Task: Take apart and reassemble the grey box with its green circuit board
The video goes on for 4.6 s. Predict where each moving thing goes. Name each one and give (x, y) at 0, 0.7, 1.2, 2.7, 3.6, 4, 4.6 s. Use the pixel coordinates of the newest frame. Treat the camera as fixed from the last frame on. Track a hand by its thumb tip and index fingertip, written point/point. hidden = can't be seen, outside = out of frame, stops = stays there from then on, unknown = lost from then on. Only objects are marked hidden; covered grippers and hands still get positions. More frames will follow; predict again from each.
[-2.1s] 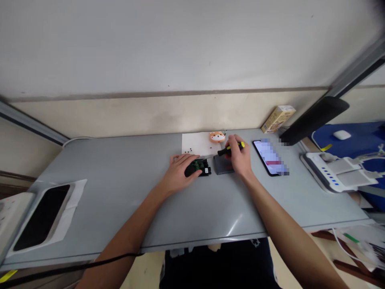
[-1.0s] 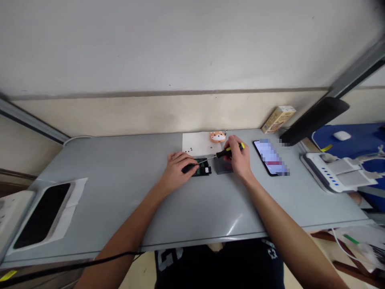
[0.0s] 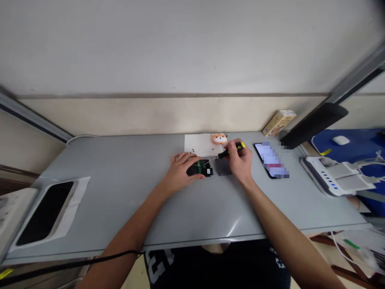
black and yellow screwdriver: (226, 153) (221, 155) (220, 156) (220, 146) (224, 146) (218, 148) (217, 150)
right hand: (230, 141)/(226, 150) (221, 145)/(221, 153) (220, 147)/(220, 154) (228, 133)/(216, 141) (226, 133)/(222, 143) (222, 135)/(220, 142) (221, 137)/(219, 143)

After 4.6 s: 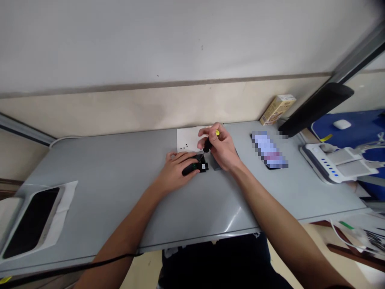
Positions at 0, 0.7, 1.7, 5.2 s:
right hand: (211, 130)/(211, 137) (214, 128)/(211, 137) (215, 130)/(213, 142) (222, 123)/(201, 132)

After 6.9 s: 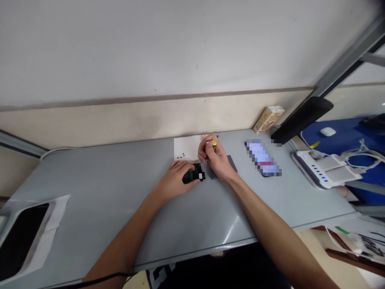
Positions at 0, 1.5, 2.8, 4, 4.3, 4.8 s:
black and yellow screwdriver: (211, 150) (208, 149) (220, 144) (210, 151) (206, 154) (204, 155)
left hand: (197, 179)/(197, 171) (197, 180)/(198, 173) (188, 181)/(189, 170) (185, 170)/(186, 165) (180, 168)/(184, 167) (184, 170)/(189, 169)
right hand: (210, 139)/(205, 145) (217, 135)/(205, 136) (229, 134)/(225, 136) (223, 139)/(216, 143) (215, 143)/(211, 146) (212, 144)/(208, 146)

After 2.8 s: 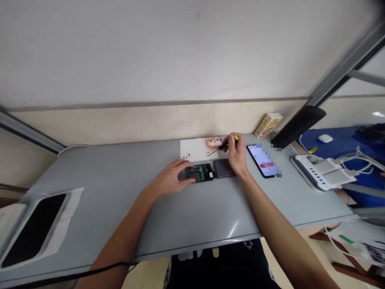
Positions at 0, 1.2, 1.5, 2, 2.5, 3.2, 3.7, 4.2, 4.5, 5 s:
black and yellow screwdriver: (224, 145) (215, 150) (211, 153) (210, 154) (199, 151) (205, 152) (205, 151) (215, 151) stops
left hand: (194, 178)/(195, 168) (191, 168)/(192, 163) (186, 166)/(190, 166) (190, 168)/(195, 168) (190, 169)/(194, 169) (190, 169)/(195, 168) (189, 169)/(194, 168) (197, 171)/(200, 164) (203, 176)/(207, 166) (204, 178)/(209, 172)
right hand: (232, 135)/(228, 138) (227, 140)/(221, 143) (220, 143)/(216, 146) (217, 144)/(214, 146) (190, 143)/(198, 147) (202, 139)/(208, 144) (213, 134)/(207, 141) (220, 133)/(215, 146) stops

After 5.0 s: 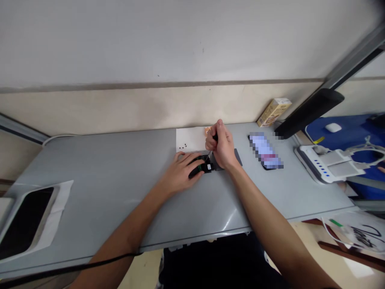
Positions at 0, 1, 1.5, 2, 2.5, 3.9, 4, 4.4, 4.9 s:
black and yellow screwdriver: (214, 140) (219, 140) (222, 139) (219, 139) (217, 141) (215, 144) (217, 146) (213, 149) (234, 160)
left hand: (201, 171)/(206, 165) (201, 165)/(201, 164) (200, 164)/(200, 164) (204, 172)/(205, 156) (203, 171)/(203, 161) (204, 171)/(205, 165) (203, 171)/(205, 166) (204, 172)/(206, 166) (189, 175)/(190, 153)
right hand: (221, 120)/(215, 136) (232, 111)/(223, 133) (235, 110)/(226, 132) (225, 117)/(221, 134) (221, 119)/(218, 136) (226, 128)/(215, 131) (221, 131)/(221, 136) (220, 133)/(211, 134) (231, 172)/(223, 152)

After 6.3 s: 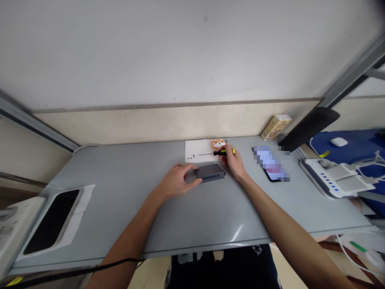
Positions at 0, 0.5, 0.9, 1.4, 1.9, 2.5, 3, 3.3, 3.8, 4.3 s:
black and yellow screwdriver: (218, 153) (215, 153) (223, 152) (220, 158) (217, 153) (220, 150) (235, 154) (236, 154) (235, 152) (212, 155)
box base with green circuit board: (210, 176) (207, 171) (206, 170) (207, 171) (207, 170) (205, 170) (206, 169) stops
grey box cover: (210, 171) (207, 167) (206, 165) stops
left hand: (200, 180)/(199, 170) (195, 168)/(195, 173) (192, 162)/(196, 167) (193, 170)/(196, 165) (194, 169)/(197, 169) (197, 170)/(201, 168) (205, 169)/(210, 168) (207, 170)/(214, 165) (206, 170)/(215, 167) (207, 173)/(216, 167)
right hand: (228, 143)/(220, 150) (221, 146)/(214, 153) (236, 140)/(226, 149) (230, 144)/(224, 153) (226, 145)/(219, 152) (234, 141)/(223, 148) (245, 141)/(242, 151) (244, 143)/(241, 151) (245, 141)/(241, 150) (219, 149)/(214, 154)

